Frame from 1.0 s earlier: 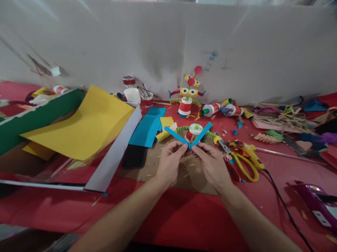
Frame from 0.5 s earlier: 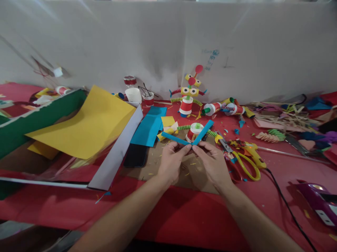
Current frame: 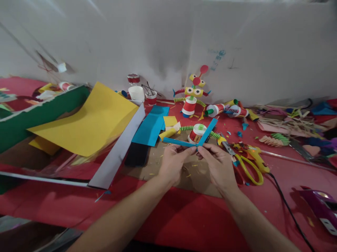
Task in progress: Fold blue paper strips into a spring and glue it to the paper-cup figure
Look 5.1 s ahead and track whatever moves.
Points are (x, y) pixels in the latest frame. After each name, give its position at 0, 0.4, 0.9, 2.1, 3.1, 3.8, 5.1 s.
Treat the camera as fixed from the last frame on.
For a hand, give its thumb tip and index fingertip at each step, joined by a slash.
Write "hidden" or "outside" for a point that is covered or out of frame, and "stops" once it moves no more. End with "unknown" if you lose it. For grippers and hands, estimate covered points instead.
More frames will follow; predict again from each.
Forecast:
right hand: (199, 148)/(197, 147) (197, 148)/(197, 144) (199, 148)/(198, 148) (198, 148)/(195, 148) (199, 146)/(196, 148) (196, 149)/(193, 148) (196, 151)/(192, 153)

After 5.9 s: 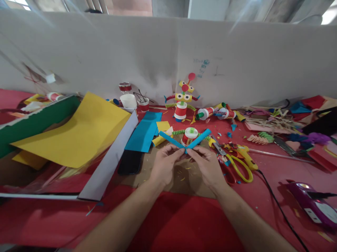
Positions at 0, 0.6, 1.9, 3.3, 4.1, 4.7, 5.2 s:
joined blue paper strips: (186, 148) (188, 148) (186, 150) (185, 150) (189, 153) (189, 154) (185, 158)
left hand: (186, 149)/(183, 151) (186, 150)/(185, 153) (186, 150)/(184, 148) (187, 151)/(187, 150) (192, 156)/(189, 152) (194, 157)/(196, 150) (197, 164)/(197, 156)
right hand: (188, 150)/(186, 150) (188, 151)/(187, 149) (185, 154)/(183, 151) (186, 153)/(183, 149) (191, 153)/(186, 151) (191, 156)/(186, 151) (187, 160)/(181, 156)

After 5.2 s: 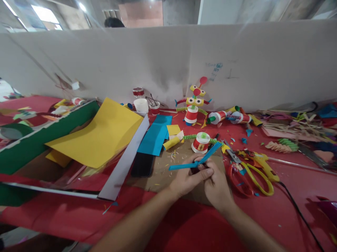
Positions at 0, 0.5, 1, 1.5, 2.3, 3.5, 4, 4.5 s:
joined blue paper strips: (198, 164) (197, 165) (197, 164) (196, 165) (203, 154) (201, 153) (203, 156) (204, 158)
left hand: (212, 172)/(210, 162) (211, 172)/(209, 162) (209, 173)/(209, 162) (209, 172)/(209, 161) (201, 158)/(203, 157) (199, 155)/(199, 157) (200, 158)/(199, 157) (202, 156)/(204, 157)
right hand: (200, 166)/(194, 162) (200, 167)/(194, 163) (200, 167)/(194, 163) (199, 167)/(193, 163) (204, 157)/(203, 159) (203, 157)/(202, 153) (205, 157)/(208, 157) (202, 161)/(204, 158)

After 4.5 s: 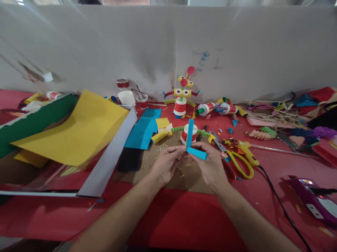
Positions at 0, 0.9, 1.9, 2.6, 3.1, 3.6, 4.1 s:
joined blue paper strips: (189, 148) (187, 144) (185, 144) (187, 145) (191, 143) (196, 139) (195, 139)
left hand: (187, 147)/(190, 148) (186, 146)/(186, 146) (184, 147)/(183, 145) (187, 148)/(187, 145) (184, 147)/(182, 139) (158, 133)/(134, 118) (158, 134)/(147, 124)
right hand: (187, 151)/(189, 148) (189, 146)/(188, 147) (186, 150)/(185, 143) (189, 147)/(188, 143) (192, 144)/(193, 142) (197, 141)/(199, 139) (196, 141)/(198, 139)

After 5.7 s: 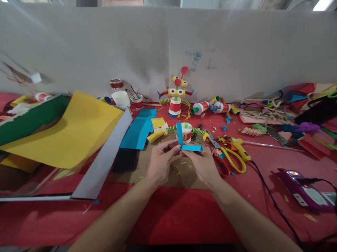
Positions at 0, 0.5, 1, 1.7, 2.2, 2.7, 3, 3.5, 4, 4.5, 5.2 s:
right hand: (181, 148)/(180, 145) (182, 148)/(180, 143) (183, 146)/(182, 146) (185, 146)/(185, 147) (181, 146)/(180, 141) (184, 144)/(182, 142) stops

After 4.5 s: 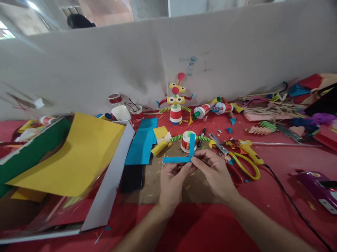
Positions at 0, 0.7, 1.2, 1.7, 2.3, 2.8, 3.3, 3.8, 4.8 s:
left hand: (192, 164)/(192, 159) (189, 162)/(189, 159) (190, 161)/(187, 159) (188, 161)/(188, 159) (186, 159)/(185, 158) (184, 159)/(181, 159) (190, 163)/(190, 161) (187, 162)/(184, 158) (186, 162)/(183, 159)
right hand: (192, 158)/(193, 157) (192, 160)/(193, 158) (191, 162)/(192, 159) (189, 162)/(188, 160) (190, 158)/(189, 158) (189, 160)/(188, 158) (190, 159)/(190, 159) (187, 161)/(184, 159) (189, 162)/(189, 157)

